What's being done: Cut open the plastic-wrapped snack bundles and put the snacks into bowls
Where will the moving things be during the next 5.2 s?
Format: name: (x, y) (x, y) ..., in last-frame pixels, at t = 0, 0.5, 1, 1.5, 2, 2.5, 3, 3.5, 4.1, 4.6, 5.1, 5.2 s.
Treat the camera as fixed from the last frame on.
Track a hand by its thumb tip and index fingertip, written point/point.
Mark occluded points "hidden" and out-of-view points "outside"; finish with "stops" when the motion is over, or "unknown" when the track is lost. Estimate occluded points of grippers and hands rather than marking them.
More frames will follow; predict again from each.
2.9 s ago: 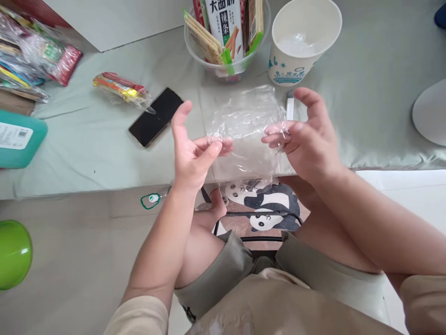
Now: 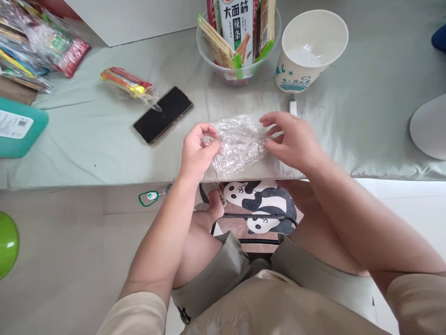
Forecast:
clear plastic wrap sheet: (239, 144) (236, 153) (240, 154) (242, 137) (248, 128) (250, 140) (246, 142) (252, 163) (242, 153) (251, 157) (240, 143) (244, 149)
left hand: (217, 146)/(214, 136) (216, 153)/(208, 134) (219, 155)/(214, 137) (224, 138)/(204, 119) (235, 139)/(230, 139) (227, 137)/(218, 137) (227, 141)/(221, 134) (228, 160)/(238, 142) (222, 139)/(221, 130) (249, 159)/(255, 144) (233, 134)/(236, 126) (239, 137)/(238, 127)
right hand: (269, 140)/(259, 123) (265, 125)/(260, 109) (257, 128)/(257, 129) (248, 146)/(256, 140) (258, 129)/(266, 130) (262, 130)/(261, 133) (266, 128)/(263, 142) (262, 145)/(254, 139) (242, 175)/(241, 181) (247, 172)/(233, 166) (259, 134)/(260, 134) (251, 144)/(257, 134)

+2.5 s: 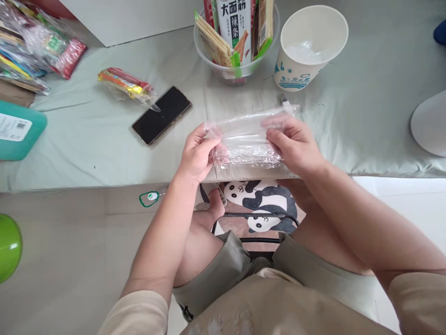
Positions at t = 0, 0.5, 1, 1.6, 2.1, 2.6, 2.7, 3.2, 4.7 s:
clear plastic wrap sheet: (249, 140) (245, 142) (251, 163) (241, 153) (250, 156) (239, 143) (243, 149) (269, 135) hidden
white paper cup with blue print holding plastic scraps: (310, 47) (310, 47) (310, 47) (310, 47) (310, 47) (310, 47) (310, 47) (310, 47) (301, 64)
left hand: (226, 137)/(217, 137) (226, 141)/(220, 134) (228, 160)/(237, 142) (221, 139)/(220, 130) (248, 159)/(254, 144) (232, 134)/(235, 125) (238, 137)/(237, 126) (250, 143)/(239, 126) (220, 115)/(223, 131)
right hand: (261, 130)/(260, 132) (265, 128)/(262, 141) (262, 145)/(253, 138) (242, 175)/(240, 181) (247, 172)/(233, 166) (258, 134)/(259, 134) (250, 144)/(256, 133) (264, 137)/(273, 138) (288, 38)/(290, 52)

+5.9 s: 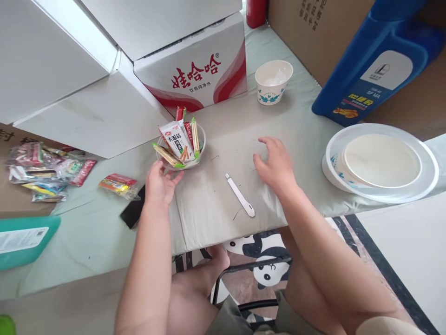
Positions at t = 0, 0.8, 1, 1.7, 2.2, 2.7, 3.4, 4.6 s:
clear plastic bowl of snack packets: (180, 144) (267, 97) (272, 84) (280, 48) (276, 60) stops
red and yellow snack bundle: (119, 186) (119, 186) (119, 186) (119, 186) (119, 186) (111, 191) (157, 222) (128, 198)
left hand: (165, 161)/(164, 163) (263, 119)/(261, 116) (274, 104)/(261, 99) unknown
right hand: (257, 155)/(256, 141) (271, 132)/(280, 120) (273, 128)/(283, 117) (282, 61)/(281, 60) (157, 214)/(146, 197) (119, 200)/(110, 185) (156, 226)/(160, 207) (102, 195)/(104, 190)

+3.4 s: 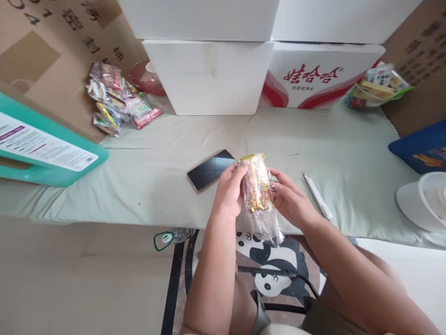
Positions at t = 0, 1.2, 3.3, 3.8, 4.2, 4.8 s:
red and yellow snack bundle: (256, 184) (196, 155) (200, 152) stops
pink bowl with gold rim: (146, 79) (146, 79) (56, 70) (272, 143) (305, 140) (312, 139)
empty white paper cup with blue print: (151, 69) (151, 69) (90, 62) (283, 139) (315, 142) (318, 139)
left hand: (252, 161)/(247, 168) (165, 154)/(160, 148) (90, 101)/(85, 88) (259, 167)/(267, 167) (298, 159)/(297, 171) (288, 150)/(290, 175)
right hand: (271, 186)/(264, 172) (185, 141)/(186, 137) (98, 108)/(84, 106) (306, 176)/(315, 151) (335, 168)/(339, 151) (328, 153)/(321, 151)

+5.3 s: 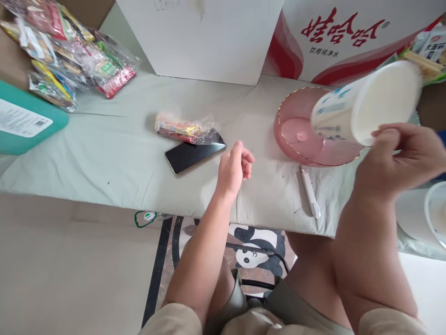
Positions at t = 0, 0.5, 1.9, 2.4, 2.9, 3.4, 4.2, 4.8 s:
red and yellow snack bundle: (184, 129) (184, 129) (203, 156) (250, 174) (272, 170) (269, 172) (265, 169) (231, 149)
empty white paper cup with blue print: (369, 105) (253, 130) (244, 118) stops
white utility knife: (309, 192) (309, 192) (309, 192) (309, 192) (309, 192) (314, 186) (300, 190) (280, 206)
left hand: (241, 134)/(251, 163) (195, 139)/(207, 156) unknown
right hand: (380, 140)/(363, 131) (257, 153)/(255, 142) (196, 185)/(191, 192) (245, 200)/(241, 196) (280, 190)/(280, 195) (307, 190)/(312, 187) (299, 199)/(292, 204) (283, 213)/(283, 226)

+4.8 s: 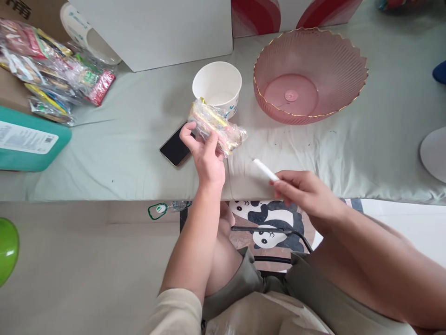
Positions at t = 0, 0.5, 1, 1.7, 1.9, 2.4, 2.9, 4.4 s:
red and yellow snack bundle: (215, 127) (265, 146) (265, 152) (284, 165) (287, 161) (262, 159) (266, 162) (287, 155)
white utility knife: (268, 172) (318, 144) stops
clear plastic snack wrapper: hidden hidden hidden (306, 139) (304, 142) (280, 169) (272, 172) (257, 167)
left hand: (215, 128)/(199, 121) (270, 147)/(251, 133) (267, 148)/(251, 126) (280, 164)/(279, 142) (276, 159)/(286, 147) (259, 161)/(260, 146) (265, 176)/(262, 165) (248, 164)/(242, 170)
right hand: (272, 179)/(277, 193) (288, 170)/(291, 148) (284, 184)/(280, 176) (344, 127)/(346, 128) (300, 154)/(306, 143) (302, 158)/(308, 152) (291, 175)/(277, 177) (273, 167)/(277, 147)

